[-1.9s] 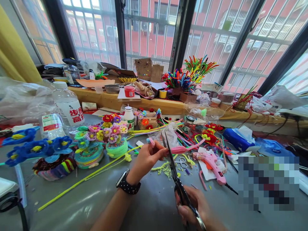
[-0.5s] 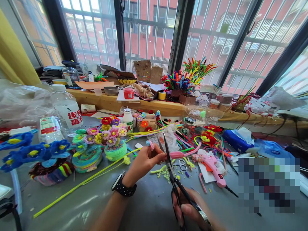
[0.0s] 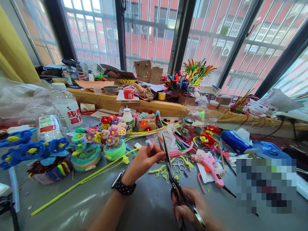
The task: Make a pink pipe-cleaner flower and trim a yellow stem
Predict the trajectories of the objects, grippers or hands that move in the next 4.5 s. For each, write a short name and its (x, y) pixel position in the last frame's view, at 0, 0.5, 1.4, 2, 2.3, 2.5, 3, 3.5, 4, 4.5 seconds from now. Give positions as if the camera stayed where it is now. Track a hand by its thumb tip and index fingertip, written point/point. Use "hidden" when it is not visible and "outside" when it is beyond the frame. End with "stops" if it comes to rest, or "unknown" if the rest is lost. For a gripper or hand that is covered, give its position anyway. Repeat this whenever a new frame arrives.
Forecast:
black-handled scissors: (175, 184) (173, 184) (187, 201) (180, 201) stops
bunch of pink pipe cleaners: (175, 153) (175, 154) (158, 155) (158, 155) (158, 155) (158, 155) (167, 149) (163, 158) (169, 164) (163, 158)
small pink and blue pipe-cleaner piece: (149, 144) (149, 144) (135, 140) (140, 141) (141, 143) (139, 140) (137, 139) (147, 144) (158, 151) (141, 142)
green pipe cleaner: hidden hidden (163, 160) (163, 160) (162, 164) (161, 167) (159, 174) stops
short yellow pipe-cleaner piece: (157, 171) (157, 171) (157, 171) (157, 171) (160, 161) (160, 156) (157, 164) stops
left hand: (166, 154)/(162, 158) (165, 155)/(161, 158) (152, 141)/(151, 141) (149, 145)/(150, 148) (148, 149)/(148, 149) (149, 143)/(148, 143) (151, 140)/(152, 139) (164, 149)/(164, 151) (173, 164)/(170, 167) (156, 143)/(154, 148)
right hand: (177, 208)/(175, 208) (177, 208)/(174, 205) (195, 227)/(196, 219) (176, 162)/(174, 164) (173, 158)/(172, 161) (172, 156)/(173, 159) (175, 154)/(175, 155) (168, 157)/(168, 162) (171, 154)/(172, 159) (167, 155)/(167, 163)

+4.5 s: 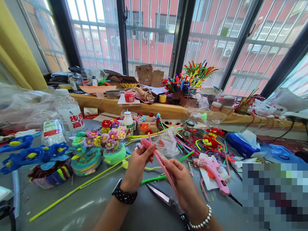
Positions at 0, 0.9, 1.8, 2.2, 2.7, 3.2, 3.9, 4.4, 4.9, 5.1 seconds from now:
bunch of pink pipe cleaners: (162, 163) (166, 164) (178, 156) (168, 167) (174, 158) (167, 165) (173, 165) stops
small pink and blue pipe-cleaner piece: (140, 146) (151, 150) (157, 156) (151, 151) (150, 152) (151, 151) (151, 151) (152, 151) stops
left hand: (156, 147)/(154, 152) (170, 157)/(166, 162) (171, 156)/(174, 160) (168, 156)/(168, 159) (166, 153)/(167, 155) (168, 159)/(167, 164) (174, 164)/(164, 155) (175, 166)/(167, 153) (174, 162)/(165, 156) (174, 163)/(165, 156)
right hand: (167, 160)/(167, 168) (164, 166)/(167, 171) (180, 153)/(181, 156) (165, 168)/(170, 175) (175, 155)/(175, 162) (165, 167)/(168, 174) (172, 160)/(172, 165) (173, 159)/(173, 164) (176, 157)/(176, 161) (175, 158)/(176, 163)

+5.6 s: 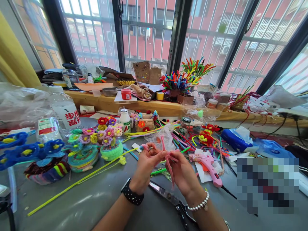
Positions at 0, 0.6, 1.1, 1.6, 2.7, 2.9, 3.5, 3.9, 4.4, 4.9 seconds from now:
bunch of pink pipe cleaners: (167, 157) (170, 156) (170, 155) (169, 155) (160, 149) (165, 151) (171, 151) (171, 154) (165, 153) (165, 155)
small pink and blue pipe-cleaner piece: (144, 148) (149, 146) (143, 154) (144, 153) (144, 147) (147, 149) (148, 148) (141, 144) (140, 147) (143, 145)
left hand: (167, 152)/(155, 148) (171, 159)/(164, 147) (172, 156)/(171, 155) (172, 156)/(170, 158) (161, 148)/(163, 151) (164, 151)/(166, 154) (169, 154)/(163, 150) (160, 146)/(159, 141) (160, 147)/(160, 148) (162, 152)/(161, 150)
right hand: (172, 151)/(173, 154) (171, 151)/(172, 158) (173, 149)/(171, 150) (174, 149)/(173, 151) (174, 149)/(169, 147) (169, 151)/(165, 150) (172, 149)/(170, 150) (169, 154)/(168, 159) (165, 153)/(164, 157) (164, 156)/(164, 162)

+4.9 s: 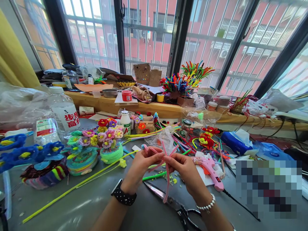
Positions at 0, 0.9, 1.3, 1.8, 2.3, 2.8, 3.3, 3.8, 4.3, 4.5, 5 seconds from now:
left hand: (164, 155)/(163, 153) (164, 158)/(160, 150) (164, 156)/(158, 151) (166, 156)/(160, 155) (164, 154)/(156, 150) (165, 156)/(160, 152) (165, 156)/(159, 150) (165, 157)/(158, 150) (163, 155)/(157, 149) (164, 155)/(158, 151) (165, 154)/(155, 149)
right hand: (165, 159)/(166, 165) (168, 159)/(165, 163) (175, 155)/(173, 153) (171, 157)/(168, 156) (174, 157)/(167, 157) (173, 155)/(171, 154) (173, 160)/(168, 160) (171, 162)/(168, 164) (173, 159)/(166, 154) (171, 161)/(166, 158) (170, 160)/(168, 160)

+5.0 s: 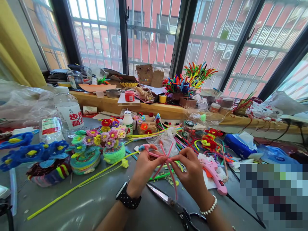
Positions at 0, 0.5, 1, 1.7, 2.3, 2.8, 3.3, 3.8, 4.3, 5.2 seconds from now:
bunch of pink pipe cleaners: (167, 159) (168, 158) (167, 157) (166, 159) (169, 160) (170, 159) (167, 160) (175, 148) (168, 156) (171, 162)
small pink and blue pipe-cleaner piece: (145, 148) (146, 153) (141, 146) (144, 147) (154, 163) (144, 148) (147, 148) (149, 150) (150, 151) (153, 153)
left hand: (167, 156)/(157, 150) (169, 159)/(160, 155) (166, 154)/(155, 147) (167, 157)/(156, 150) (167, 161)/(165, 160) (170, 157)/(158, 152) (166, 157)/(156, 153) (161, 156)/(164, 150) (168, 155)/(169, 160) (171, 161)/(172, 169)
right hand: (172, 161)/(171, 162) (171, 159)/(174, 166) (176, 158)/(172, 157) (172, 164)/(168, 163) (173, 161)/(174, 167) (173, 159)/(173, 166) (170, 160)/(168, 167) (180, 152)/(178, 155) (174, 156)/(172, 156) (177, 156)/(173, 160)

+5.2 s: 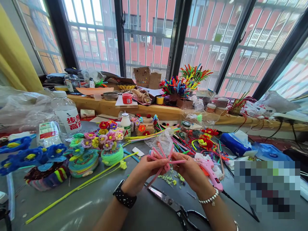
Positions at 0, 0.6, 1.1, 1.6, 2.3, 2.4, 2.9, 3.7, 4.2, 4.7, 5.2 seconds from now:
bunch of pink pipe cleaners: (167, 161) (165, 160) (164, 156) (163, 157) (164, 156) (163, 156) (164, 158) (164, 157) (167, 161) (164, 154) (164, 155)
small pink and blue pipe-cleaner piece: (150, 153) (150, 153) (148, 152) (148, 152) (147, 151) (148, 151) (149, 153) (147, 151) (161, 168) (147, 150) (150, 154)
left hand: (168, 160)/(168, 168) (165, 157)/(166, 164) (164, 155)/(165, 162) (163, 154)/(165, 160) (164, 156)/(166, 160) (163, 156)/(166, 159) (165, 158)/(164, 159) (166, 157)/(165, 159) (164, 165)/(172, 162) (164, 154)/(164, 157) (163, 157)/(163, 157)
right hand: (173, 155)/(170, 159) (175, 154)/(173, 152) (171, 161)/(165, 158) (170, 162)/(165, 159) (171, 159)/(167, 155) (172, 158)/(168, 154) (173, 161)/(167, 157) (169, 159)/(169, 161) (170, 161)/(172, 167) (172, 159)/(169, 153) (169, 160)/(167, 161)

